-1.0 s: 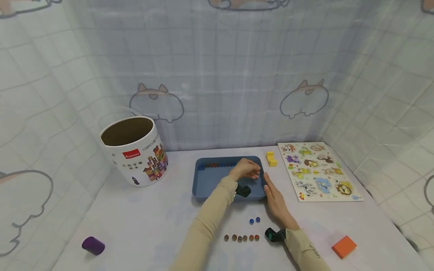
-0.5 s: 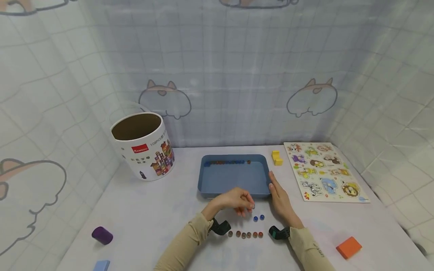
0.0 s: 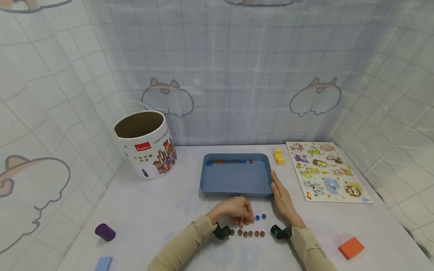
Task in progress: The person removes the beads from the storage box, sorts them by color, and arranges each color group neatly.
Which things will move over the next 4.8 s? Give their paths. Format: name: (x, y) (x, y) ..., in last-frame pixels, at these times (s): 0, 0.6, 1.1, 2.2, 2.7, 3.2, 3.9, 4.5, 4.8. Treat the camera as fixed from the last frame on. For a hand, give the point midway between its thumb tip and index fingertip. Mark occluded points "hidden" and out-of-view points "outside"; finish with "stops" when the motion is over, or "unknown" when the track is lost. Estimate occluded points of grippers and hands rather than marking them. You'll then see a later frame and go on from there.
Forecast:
red glass bead: (251, 161) (251, 161) hidden (248, 164) (234, 205) (227, 233) stops
left hand: (247, 222) (250, 190) (246, 158) (245, 167) (229, 207) (220, 234) (237, 165) (241, 160) (241, 163)

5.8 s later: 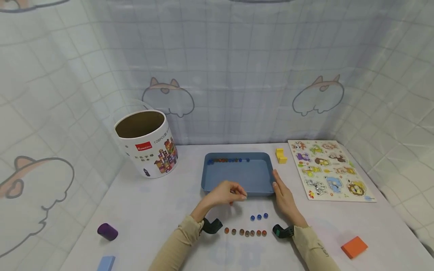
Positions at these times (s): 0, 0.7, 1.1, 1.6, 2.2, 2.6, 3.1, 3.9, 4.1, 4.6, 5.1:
blue glass bead: (245, 197) (248, 218) stops
blue glass bead: (248, 160) (248, 160) (248, 160) (248, 161) (249, 163) (249, 164) (242, 198) (242, 218) stops
left hand: (241, 199) (244, 221) (246, 184) (247, 155) (246, 165) (245, 165) (238, 200) (238, 218) (237, 193) (224, 159) (226, 158)

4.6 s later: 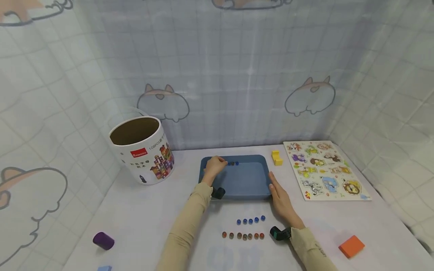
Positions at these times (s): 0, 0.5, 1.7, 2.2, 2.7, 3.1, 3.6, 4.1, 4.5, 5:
blue glass bead: hidden hidden hidden (248, 183) (231, 223) stops
red-green glass bead: hidden hidden hidden hidden hidden hidden hidden hidden (254, 181) (228, 196)
left hand: (220, 162) (222, 161) (261, 178) (244, 185) (226, 224) (237, 196) (260, 194) (262, 195) (250, 184) (224, 199)

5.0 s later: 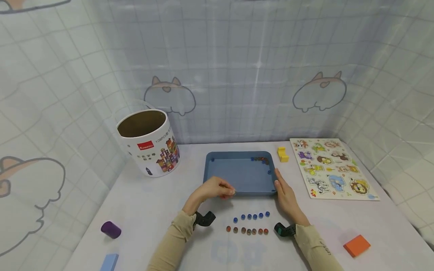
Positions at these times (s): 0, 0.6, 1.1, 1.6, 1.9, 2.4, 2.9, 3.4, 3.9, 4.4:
red-green glass bead: (233, 191) (220, 227) stops
blue glass bead: hidden hidden hidden hidden hidden hidden (248, 186) (229, 211) (229, 217) (229, 218)
left hand: (229, 194) (215, 231) (230, 192) (264, 185) (269, 190) (266, 188) (244, 189) (223, 214) (225, 215) (257, 182)

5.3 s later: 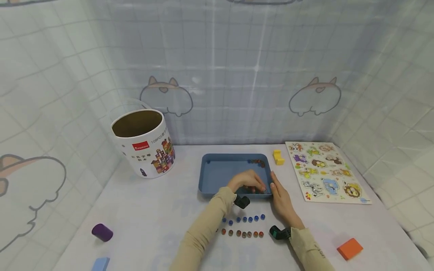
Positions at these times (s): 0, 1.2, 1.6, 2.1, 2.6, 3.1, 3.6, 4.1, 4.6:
blue glass bead: (264, 190) (218, 218) stops
blue glass bead: hidden hidden hidden hidden hidden hidden hidden (247, 160) (226, 193)
left hand: (260, 191) (212, 219) (225, 221) (226, 223) (244, 180) (253, 163) (257, 168) (243, 161) (220, 194)

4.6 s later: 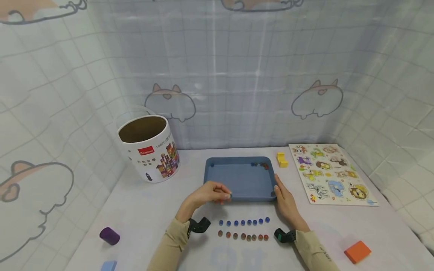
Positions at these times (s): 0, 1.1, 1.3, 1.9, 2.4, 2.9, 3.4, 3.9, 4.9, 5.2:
blue glass bead: (230, 195) (215, 221) (215, 221) (215, 221) (215, 221) (215, 221) (215, 221) (215, 221) hidden hidden
red glass bead: hidden hidden hidden hidden (255, 176) (237, 184) (215, 217) (214, 231) hidden hidden
left hand: (224, 196) (226, 196) (247, 186) (267, 187) (251, 177) (230, 184) (210, 218) (209, 234) (254, 168) (261, 168)

